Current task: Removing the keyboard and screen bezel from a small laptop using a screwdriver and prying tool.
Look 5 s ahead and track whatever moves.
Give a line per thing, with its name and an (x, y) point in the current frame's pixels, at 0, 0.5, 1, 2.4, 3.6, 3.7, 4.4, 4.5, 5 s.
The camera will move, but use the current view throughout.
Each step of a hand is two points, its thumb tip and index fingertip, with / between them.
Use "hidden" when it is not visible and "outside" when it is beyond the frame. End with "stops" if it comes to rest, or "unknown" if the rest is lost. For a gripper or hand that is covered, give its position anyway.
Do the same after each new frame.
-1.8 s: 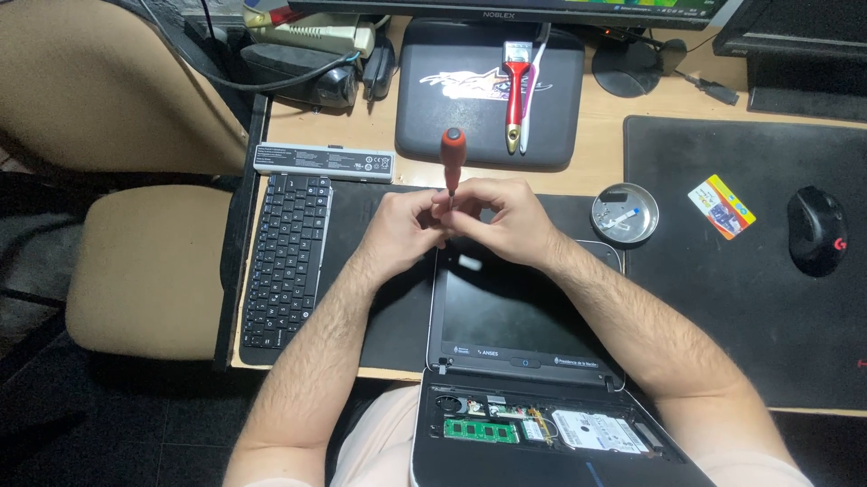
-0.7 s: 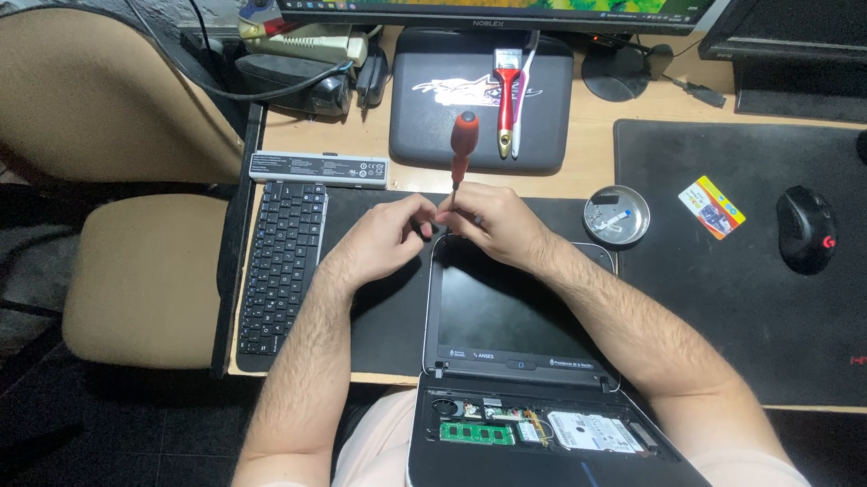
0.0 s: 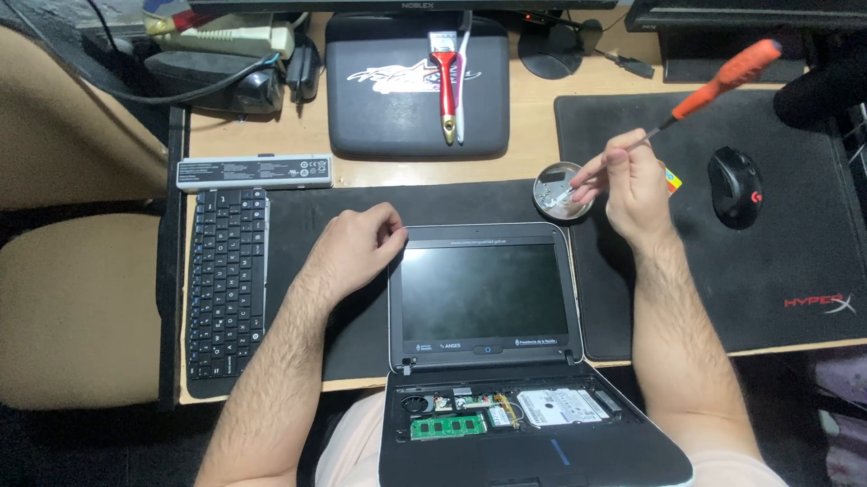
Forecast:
orange-handled screwdriver: (684, 110) (709, 94) (673, 215) (596, 281) (603, 307) (607, 320) (599, 303) (598, 304) (613, 289)
small black and white laptop: (488, 360) (490, 360) (487, 369) (458, 340) (458, 347) (460, 347) (456, 349) (457, 346) (462, 345)
left hand: (399, 233)/(399, 235) (399, 259)/(395, 241) (391, 278)/(389, 271) (503, 291)/(506, 287) (575, 317)/(591, 328) (577, 322)/(585, 326) (584, 328)/(585, 314) (580, 319)/(592, 325) (570, 341)/(576, 278)
right hand: (614, 149)/(600, 161) (623, 145)/(600, 163) (602, 253)/(578, 275) (542, 313)/(538, 310) (544, 325)/(566, 333) (545, 332)/(567, 339) (549, 329)/(550, 328) (548, 324)/(550, 333) (549, 314)/(540, 316)

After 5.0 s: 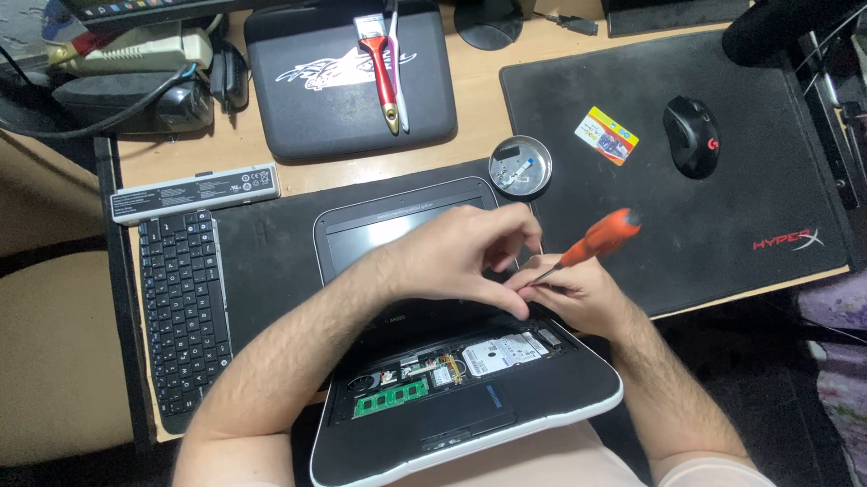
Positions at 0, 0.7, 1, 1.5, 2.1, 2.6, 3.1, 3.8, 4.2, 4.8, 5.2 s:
orange-handled screwdriver: (576, 253) (566, 249) (552, 236) (593, 229) (583, 236) (578, 236) (579, 241) (565, 274) (556, 239) (558, 232) (565, 242)
left hand: (529, 316)/(531, 249) (358, 255)/(355, 257) (358, 254)/(354, 257) (364, 259)/(361, 260) stops
right hand: (515, 287)/(506, 289) (516, 285)/(503, 290) (518, 293)/(494, 279) (528, 278)/(499, 266) (520, 282)/(501, 292) (518, 284)/(501, 294) (518, 285)/(499, 295) (513, 299)/(519, 292) (517, 287)/(502, 282) stops

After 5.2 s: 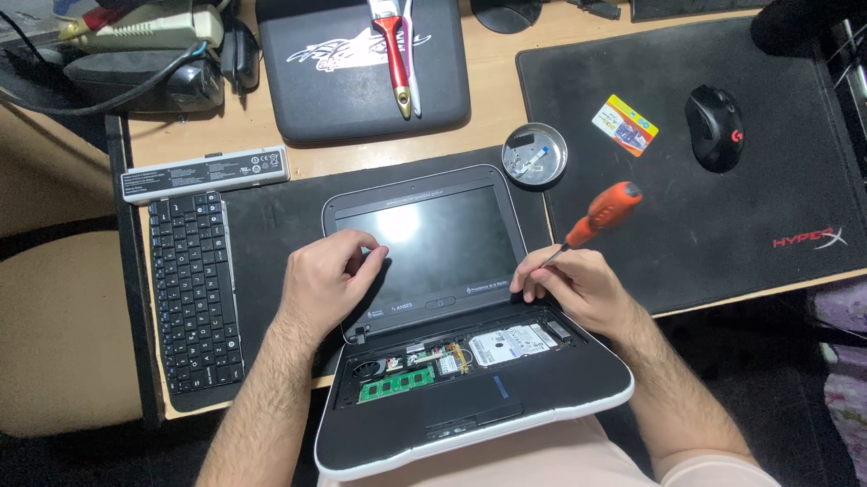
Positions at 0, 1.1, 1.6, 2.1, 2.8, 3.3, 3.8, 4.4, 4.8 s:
orange-handled screwdriver: (580, 234) (568, 245) (563, 258) (547, 248) (602, 213) (614, 191) (619, 174) (610, 172) (610, 171)
left hand: (377, 249)/(375, 248) (427, 261)/(427, 258) (558, 278)/(551, 273) (557, 283)/(537, 263) (506, 290)/(513, 283) (518, 285)/(520, 286) (523, 285)/(519, 285) (524, 282)/(518, 280) (524, 275)/(517, 277)
right hand: (531, 268)/(517, 272) (533, 271)/(512, 278) (522, 297)/(531, 286) (518, 285)/(531, 285) (544, 268)/(535, 266) (559, 255)/(552, 254) (562, 242)/(554, 241) stops

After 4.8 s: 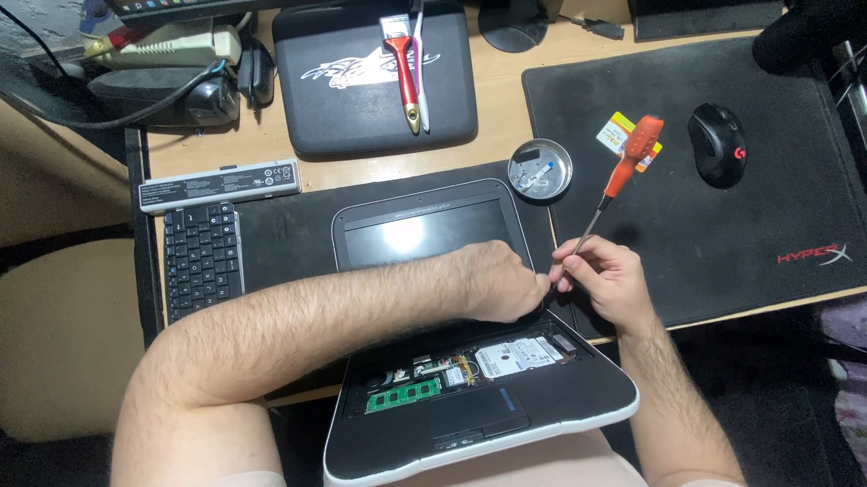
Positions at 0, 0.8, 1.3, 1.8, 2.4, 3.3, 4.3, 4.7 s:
orange-handled screwdriver: (614, 188) (630, 183) (640, 180) (608, 174) (657, 143) (459, 197) (370, 282) (351, 318)
small black and white laptop: (447, 329) (447, 329) (447, 329) (447, 329) (446, 328) (450, 326) (453, 342) (430, 350)
left hand: (529, 289)/(522, 291) (496, 237)/(497, 235) (519, 173)/(514, 169) (376, 214)/(375, 209) (354, 229)/(352, 228) (339, 293)/(343, 288) (345, 320)/(342, 302) (336, 337)/(364, 329)
right hand: (564, 257)/(555, 256) (554, 239)/(554, 230) (558, 227)/(556, 222) (535, 194)/(526, 199) (573, 167)/(548, 179) (414, 271)/(400, 280) (369, 336)/(364, 333) (374, 340)/(377, 337)

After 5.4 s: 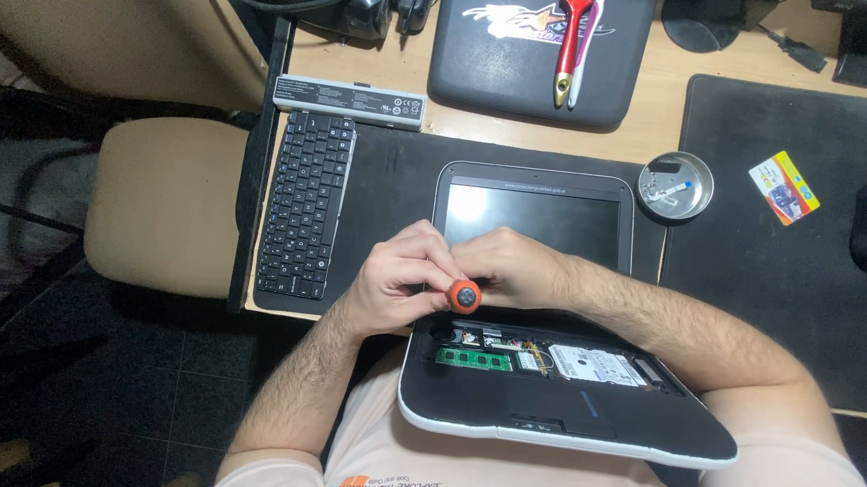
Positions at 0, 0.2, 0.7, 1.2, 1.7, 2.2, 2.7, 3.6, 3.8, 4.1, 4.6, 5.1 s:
orange-handled screwdriver: (461, 295) (442, 294) (438, 300) (444, 279) (459, 278) (479, 251) (672, 171) outside outside (824, 185) outside outside
left hand: (463, 305)/(462, 299) (467, 306)/(450, 299) (459, 302)/(446, 299) (464, 289)/(460, 293) (464, 287)/(467, 293) (465, 310)/(433, 267) (438, 250)/(426, 264) (433, 227)/(435, 235) (437, 227)/(432, 232) (478, 225)/(478, 202) (577, 203)/(590, 171) (574, 196)/(583, 180)
right hand: (452, 305)/(454, 296) (449, 297)/(451, 300) (449, 309)/(443, 305) (455, 299)/(469, 303) (464, 296)/(471, 300) (451, 292)/(445, 296) (535, 237)/(510, 242) (814, 166)/(763, 192) (746, 222)/(729, 224) (719, 263)/(736, 240) (651, 223)/(670, 150) (765, 195)/(808, 156)

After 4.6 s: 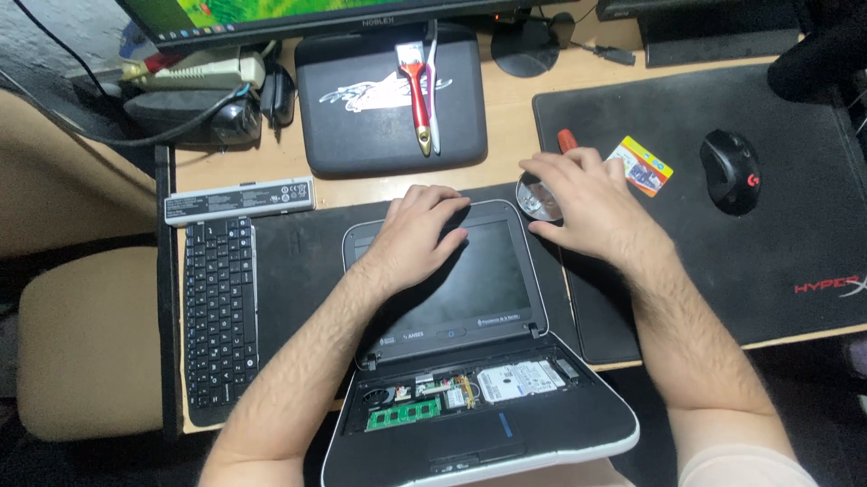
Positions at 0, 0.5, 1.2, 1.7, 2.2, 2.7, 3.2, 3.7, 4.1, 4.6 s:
small black and white laptop: (455, 345) (455, 340) (450, 360) stops
colourful plastic card: (641, 166) (635, 158) (648, 176) (640, 194) (541, 216) (539, 211) (541, 215) (523, 209) (516, 205) (503, 210)
left hand: (464, 232)/(467, 201) (460, 227)/(466, 209) (467, 241)/(474, 224) (467, 245)/(477, 222) (481, 236)/(490, 226) stops
right hand: (533, 230)/(524, 166) (617, 178)/(637, 137) (641, 200)/(652, 179) (646, 205)/(643, 199) (534, 223)/(534, 221) (536, 222)/(535, 206) (541, 226)/(544, 219) (535, 222)/(529, 219) (533, 216)/(522, 214) (521, 210)/(511, 211)

